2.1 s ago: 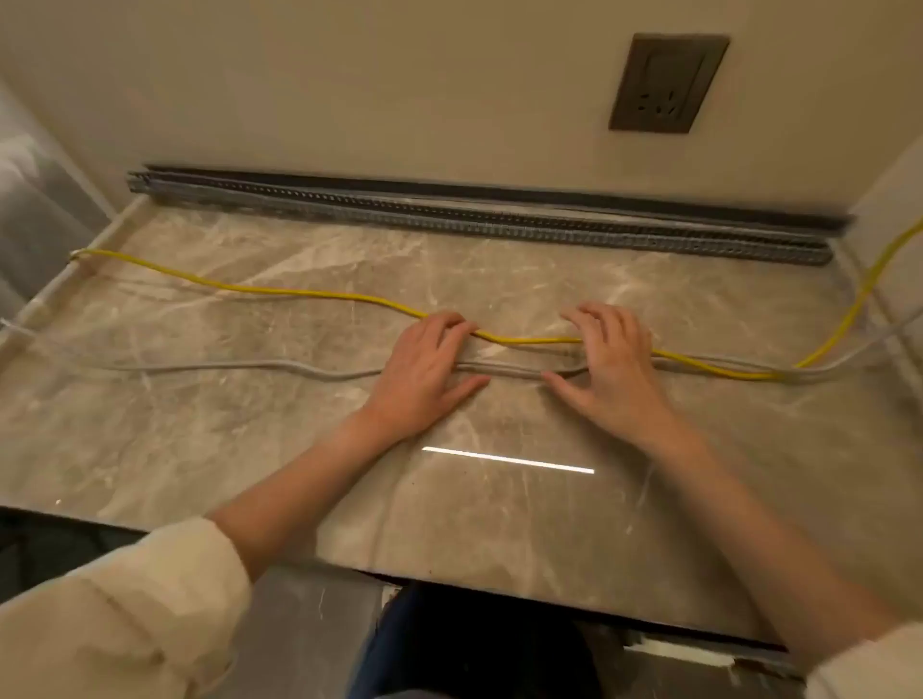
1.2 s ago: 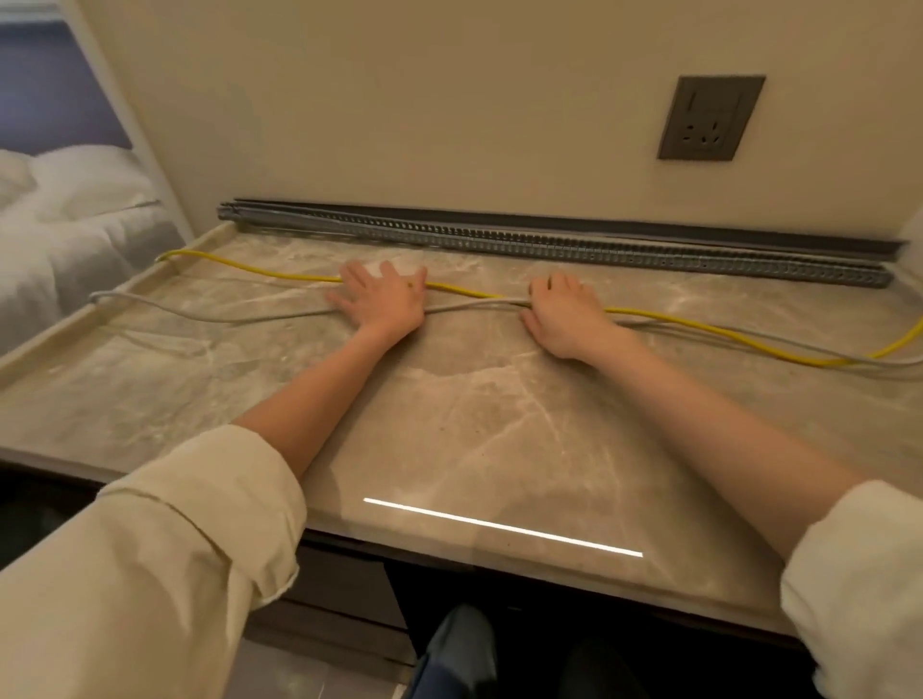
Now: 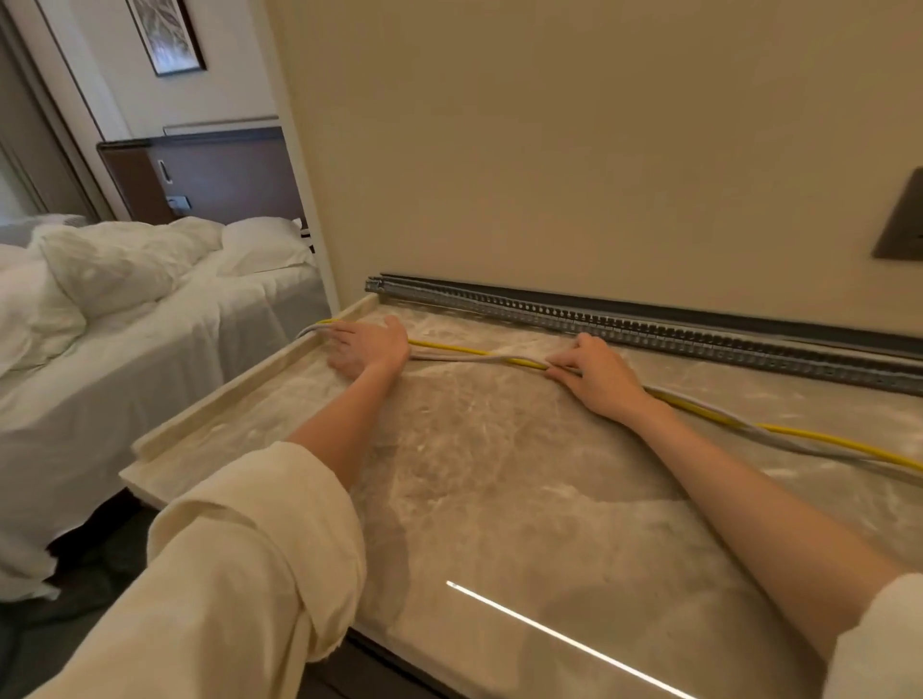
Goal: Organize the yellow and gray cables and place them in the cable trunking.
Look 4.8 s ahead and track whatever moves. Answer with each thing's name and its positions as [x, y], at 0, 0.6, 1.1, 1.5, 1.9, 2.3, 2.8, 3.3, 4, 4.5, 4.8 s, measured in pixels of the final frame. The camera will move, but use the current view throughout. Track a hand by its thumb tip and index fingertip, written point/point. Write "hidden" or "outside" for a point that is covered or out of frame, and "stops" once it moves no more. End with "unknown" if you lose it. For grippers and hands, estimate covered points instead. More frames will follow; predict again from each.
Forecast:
yellow and gray cables: [555, 368] [581, 347] [652, 379] [787, 426] [854, 446] [824, 399] [826, 292] [811, 346] [813, 356] [826, 363] [826, 364]
left hand: [386, 316]/[328, 329] [419, 291]/[397, 301] [540, 338]/[529, 321] [756, 421]/[743, 385] [839, 439]/[827, 428] [795, 400]/[751, 402] [813, 288]/[781, 298] [783, 348]/[784, 340] [776, 341]/[783, 348] [903, 386]/[916, 358] [894, 380]/[910, 360]
right hand: [546, 370]/[544, 364] [576, 340]/[575, 345] [680, 390]/[682, 377] outside outside outside outside outside outside outside outside

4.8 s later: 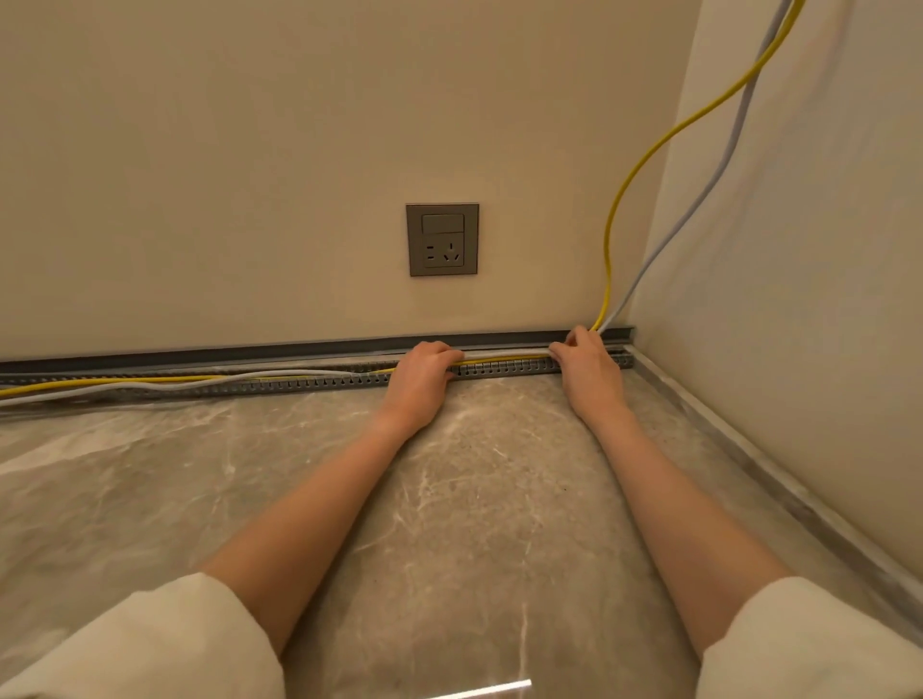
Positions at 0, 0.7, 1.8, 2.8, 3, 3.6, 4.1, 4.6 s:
yellow and gray cables: [411, 368] [415, 366] [385, 371] [387, 370] [386, 371] [380, 372] [379, 370] [344, 369]
left hand: [451, 370]/[459, 351] [446, 367]/[458, 347] [443, 371]/[461, 352] [442, 375]/[460, 354] [442, 376]/[460, 353] [430, 374]/[451, 352] [430, 372]/[447, 352] [414, 380]/[414, 352]
right hand: [555, 355]/[559, 357] [587, 344]/[582, 346] [594, 366]/[598, 354] [611, 382]/[615, 342] [610, 381]/[616, 339] [614, 378]/[631, 358] [609, 373]/[610, 351] [484, 380]/[482, 364]

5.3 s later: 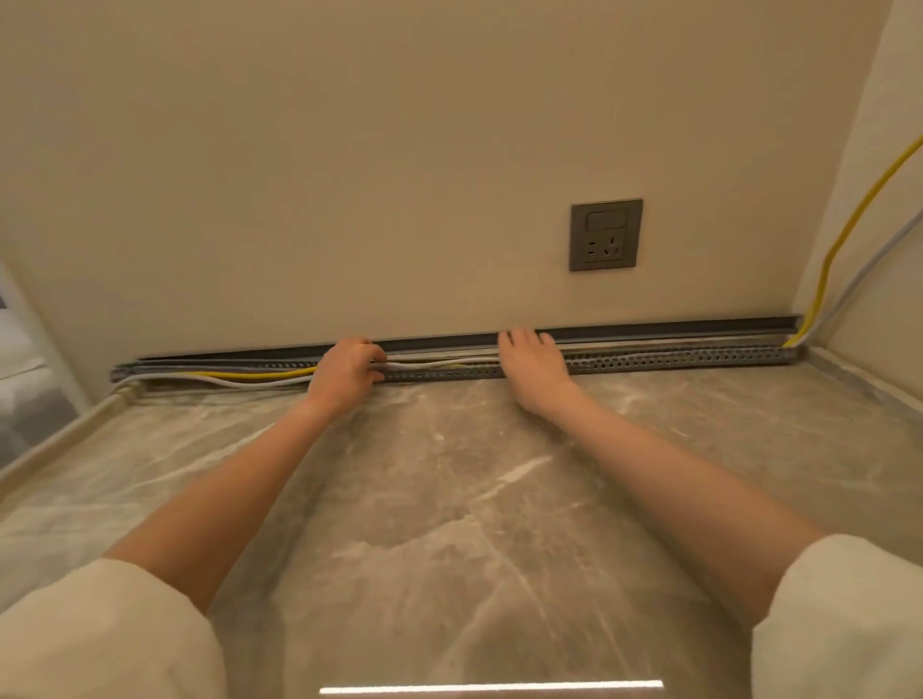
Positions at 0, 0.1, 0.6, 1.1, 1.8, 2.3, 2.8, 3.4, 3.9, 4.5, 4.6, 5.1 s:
yellow and gray cables: [476, 359] [456, 361] [436, 365] [435, 363] [423, 369] [441, 369] [386, 369] [364, 372] stops
left hand: [381, 373]/[382, 359] [368, 375]/[372, 360] [336, 370]/[332, 370] [324, 357]/[332, 358] [321, 368]/[335, 368] [294, 354]/[310, 341] [150, 372]/[159, 346] [133, 379]/[133, 380] [117, 359]/[128, 359] [124, 360]/[128, 358] [120, 361]/[117, 361] [109, 337]/[120, 332]
right hand: [519, 370]/[507, 333] [487, 366]/[470, 350] [450, 362]/[444, 368] [464, 362]/[444, 359] [445, 369]/[444, 364] [354, 368]/[363, 347] [264, 374]/[270, 353] [251, 374]/[256, 365] stops

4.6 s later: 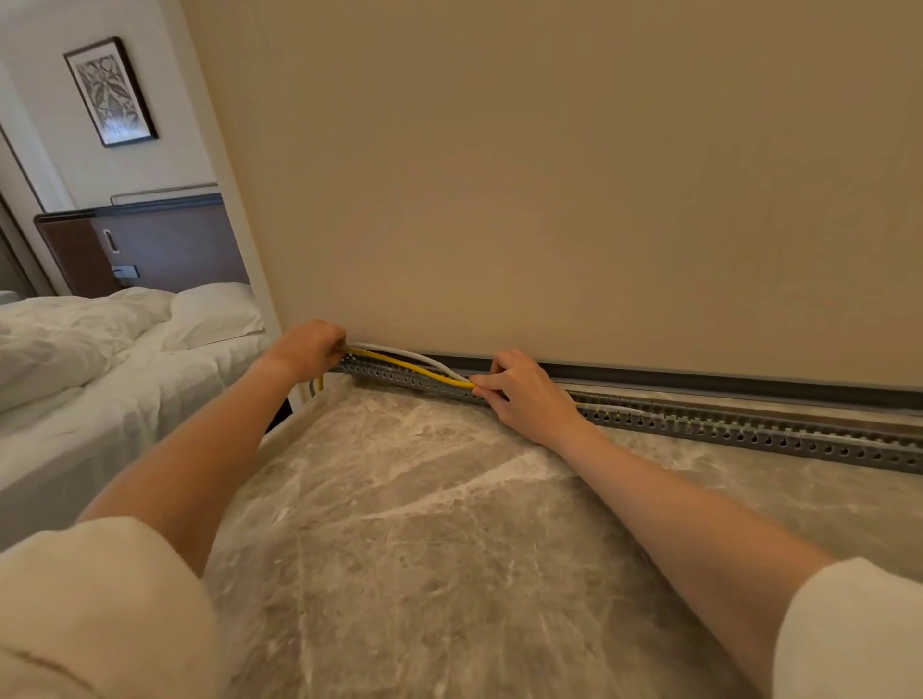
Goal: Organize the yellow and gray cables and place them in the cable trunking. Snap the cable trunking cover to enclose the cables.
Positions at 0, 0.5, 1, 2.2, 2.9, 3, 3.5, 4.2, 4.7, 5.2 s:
yellow and gray cables: [591, 408] [590, 407] [592, 407] [601, 404] [784, 425] stops
gray trunking cover strip: [678, 382] [678, 382] [678, 382] [678, 382] [678, 382] [678, 382] [683, 367] [649, 370] [659, 380] [641, 354]
left hand: [336, 352]/[334, 351] [333, 325]/[340, 321] [342, 340]/[342, 343] [410, 372]/[416, 371] [459, 394]/[472, 364] [502, 393]/[516, 362] [836, 427]/[858, 395] outside [909, 418]/outside outside
right hand: [476, 386]/[471, 382] [475, 386]/[470, 382] [476, 384]/[470, 381] [497, 387]/[484, 386] [623, 412]/[585, 375] [709, 423]/[674, 382] outside outside outside outside

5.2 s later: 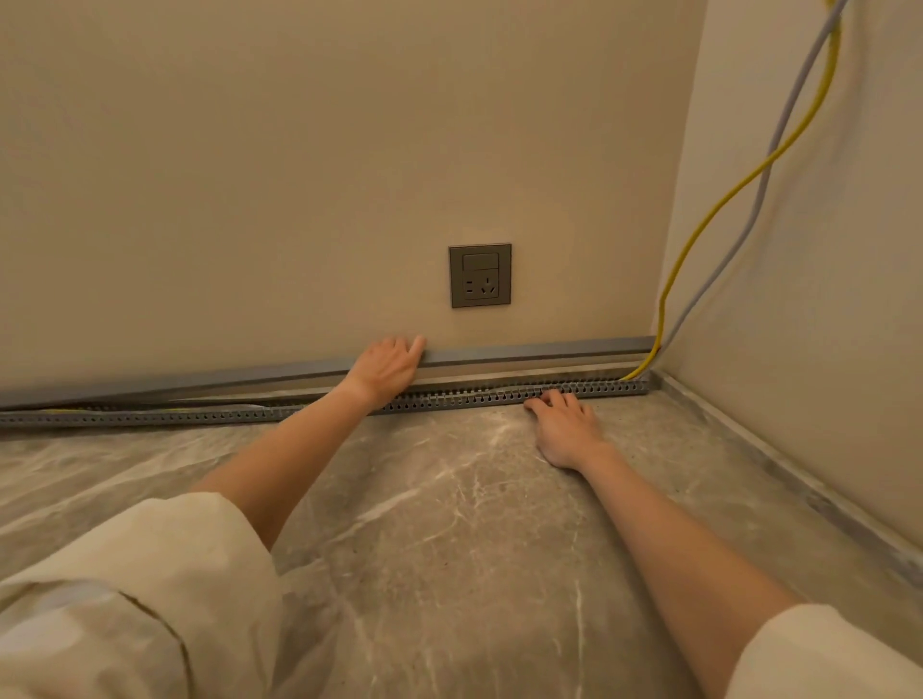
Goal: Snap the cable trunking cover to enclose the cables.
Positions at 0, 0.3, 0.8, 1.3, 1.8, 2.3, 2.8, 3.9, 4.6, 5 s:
gray slotted cable trunking: [346, 406] [346, 406] [346, 406] [356, 408] [393, 406] [418, 396] [432, 383] [435, 377] [434, 388] [423, 394]
gray trunking cover strip: [346, 365] [314, 347] [332, 376] [359, 388] [400, 388] [428, 379] [444, 365] [450, 358] [449, 367] [439, 372]
left hand: [408, 357]/[416, 344] [377, 340]/[393, 325] [383, 377]/[397, 359] [461, 389]/[456, 379] [597, 395]/[579, 383] [601, 383]/[592, 375] [610, 362]/[600, 362] [631, 344]/[621, 355] [633, 356]/[625, 363] [594, 374]/[587, 361]
right hand: [539, 421]/[527, 396] [542, 418]/[531, 402] [643, 382]/[656, 379] [641, 371]/[632, 376] [648, 367]/[636, 380] [643, 360]/[645, 370] [674, 336]/[644, 355] [693, 326]/[645, 335] [703, 351]/[672, 352] [683, 359]/[672, 355]

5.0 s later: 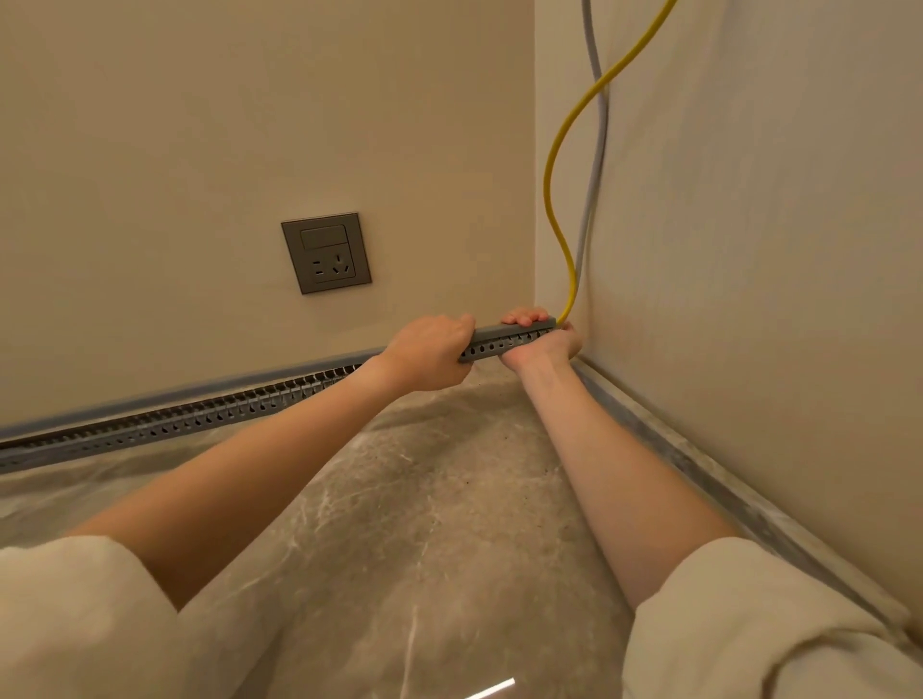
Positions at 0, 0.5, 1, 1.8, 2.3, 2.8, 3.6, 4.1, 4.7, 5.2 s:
gray slotted cable trunking: [281, 398] [292, 384] [287, 393] [282, 393] [255, 414] [241, 420] [185, 442] [139, 465] [66, 464] [69, 474]
gray trunking cover strip: [281, 373] [292, 363] [287, 375] [282, 371] [255, 395] [240, 398] [180, 418] [129, 439] [58, 444] [61, 453]
left hand: [465, 351]/[458, 337] [460, 342]/[459, 333] [464, 343]/[465, 338] [460, 348]/[462, 336] [428, 360]/[421, 362] [435, 384]/[418, 364] [176, 449]/[141, 433] outside outside outside
right hand: [558, 323]/[541, 321] [549, 313]/[543, 316] [552, 327]/[542, 323] [547, 331]/[515, 330] [541, 349]/[520, 345] [560, 357]/[529, 343] [256, 401]/[319, 352] [11, 487]/[51, 444] outside outside

